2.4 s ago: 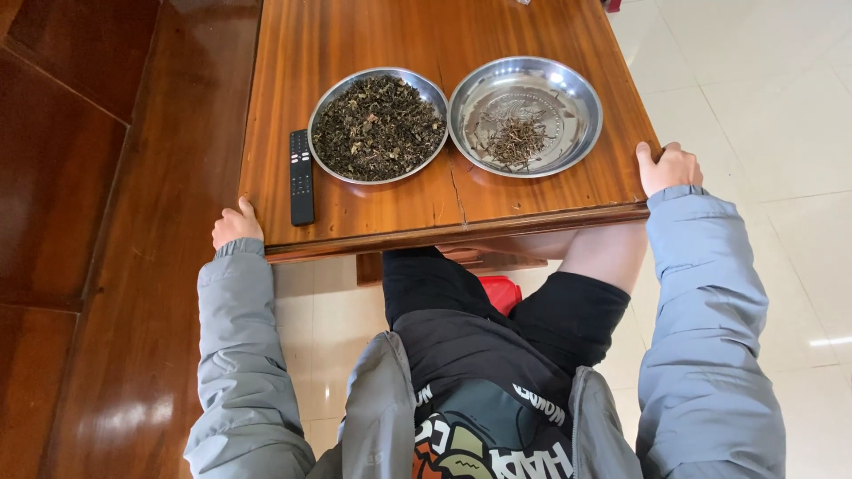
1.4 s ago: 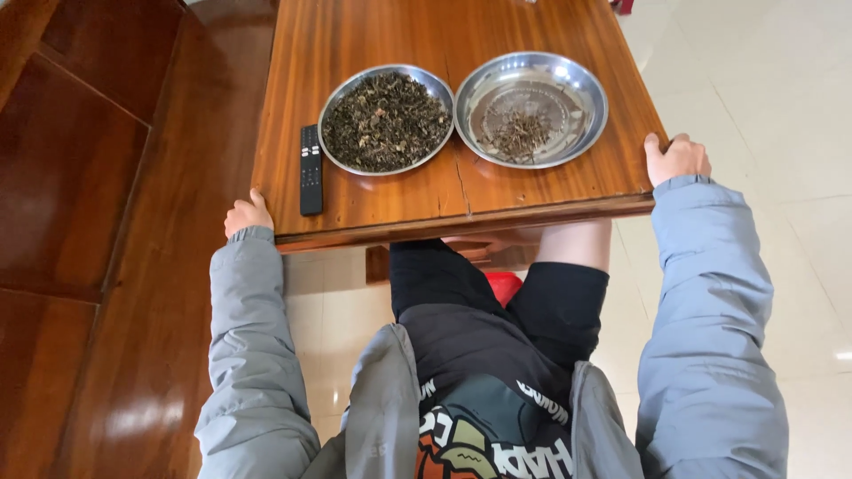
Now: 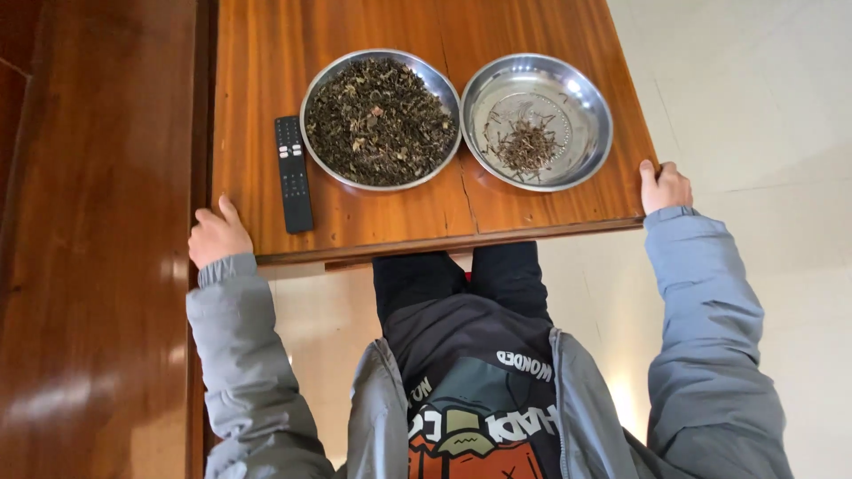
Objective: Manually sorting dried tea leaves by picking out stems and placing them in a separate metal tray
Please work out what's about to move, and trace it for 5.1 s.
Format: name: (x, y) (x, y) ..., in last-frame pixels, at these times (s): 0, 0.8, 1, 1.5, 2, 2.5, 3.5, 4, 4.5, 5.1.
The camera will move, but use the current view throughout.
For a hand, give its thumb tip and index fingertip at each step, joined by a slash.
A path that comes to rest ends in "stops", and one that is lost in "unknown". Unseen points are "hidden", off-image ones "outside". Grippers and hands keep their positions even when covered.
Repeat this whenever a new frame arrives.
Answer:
left hand: (225, 197)/(211, 221) (394, 223)/(405, 214) (486, 213)/(491, 167) (496, 203)/(490, 167) (489, 226)/(493, 201) (495, 210)/(497, 212) (542, 145)/(542, 145) (548, 140)/(545, 136) (545, 145)/(542, 139) (458, 153)/(447, 143)
right hand: (642, 160)/(658, 172) (650, 153)/(660, 159) (648, 158)/(661, 160) (605, 199)/(608, 189) (552, 204)/(558, 182) (540, 199)/(543, 193) (550, 207)/(549, 206) (546, 207)/(547, 203) (538, 218)/(541, 213) (562, 140)/(569, 143)

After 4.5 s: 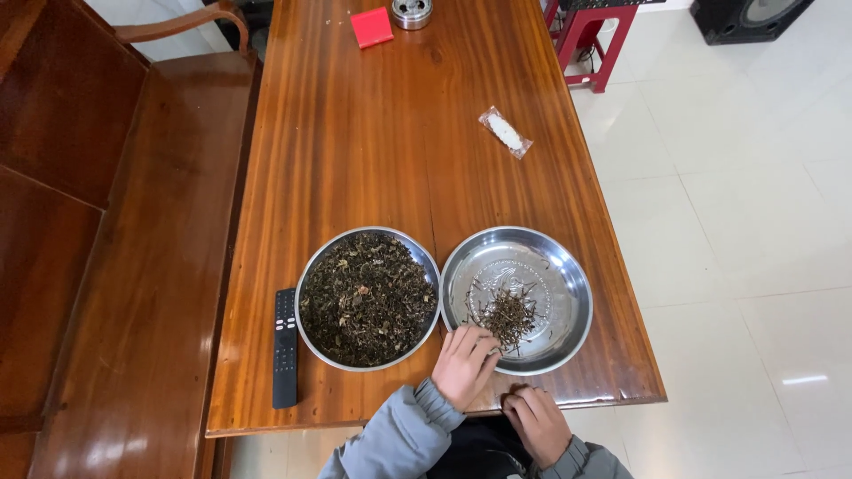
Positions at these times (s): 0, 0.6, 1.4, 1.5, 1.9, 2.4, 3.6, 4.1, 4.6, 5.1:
left hand: (498, 352)/(496, 345) (419, 350)/(410, 340) (408, 364)/(404, 366) (398, 335)/(395, 336) (405, 290)/(406, 286) (396, 297)/(399, 291) (414, 334)/(416, 334) (421, 339)/(421, 337) (428, 345)/(428, 339) (428, 344)/(429, 335)
right hand: (504, 406)/(507, 401) (517, 344)/(523, 350) (501, 357)/(503, 349) (494, 365)/(499, 354) (490, 359)/(494, 348) (482, 359)/(486, 346) (428, 341)/(431, 322) (428, 342)/(433, 335) (433, 343)/(439, 342) (436, 338)/(438, 340)

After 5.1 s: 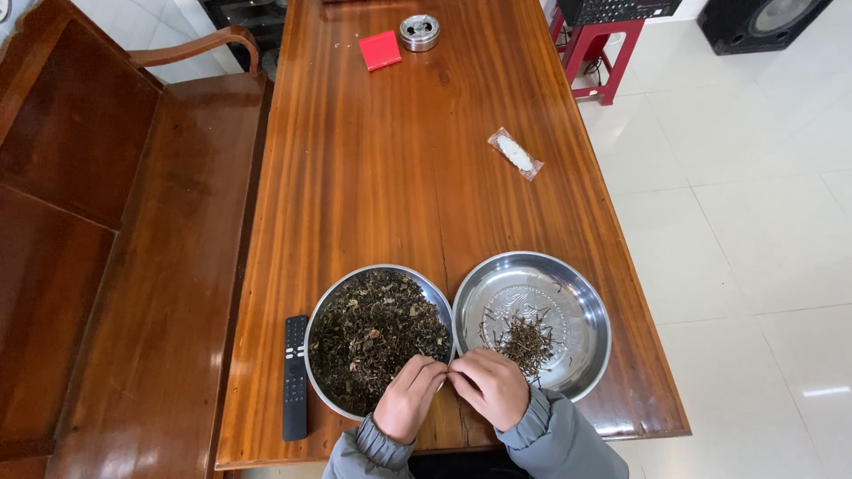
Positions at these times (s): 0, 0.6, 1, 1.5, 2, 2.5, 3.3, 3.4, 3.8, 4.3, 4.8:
dried tea stem: (449, 369) (506, 342) hidden hidden hidden hidden hidden hidden hidden hidden hidden
left hand: (443, 375)/(444, 365) (390, 355)/(362, 325) (400, 361)/(389, 319) (397, 347)/(393, 331) (391, 313)/(387, 298) (387, 340)/(384, 327) (390, 339)/(389, 331) (392, 334)/(389, 332) (389, 338)/(382, 336) (465, 362)/(467, 362) (476, 364)/(476, 353)
right hand: (451, 370)/(454, 371) (506, 346)/(513, 346) (498, 352)/(504, 350) (495, 357)/(499, 354) (498, 359)/(500, 358) (496, 357)/(498, 359) (493, 357)/(495, 357) (491, 363)/(497, 360) (487, 365)/(493, 363) (473, 369)/(476, 359) (489, 363)/(491, 361)

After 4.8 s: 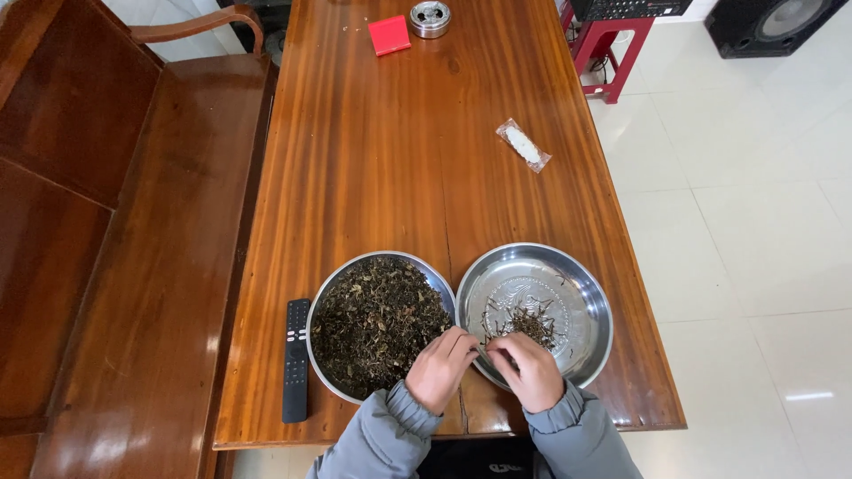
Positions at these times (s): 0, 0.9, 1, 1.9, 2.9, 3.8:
left hand: (478, 353)/(478, 342) (398, 325)/(395, 317) (399, 325)/(400, 315) (387, 322)/(401, 318) (396, 323)/(405, 311) (458, 363)/(468, 350)
right hand: (491, 352)/(493, 350) (532, 340)/(538, 339) (532, 340)/(537, 339) (520, 343)/(524, 334) (507, 346)/(511, 344) (466, 361)/(476, 351)

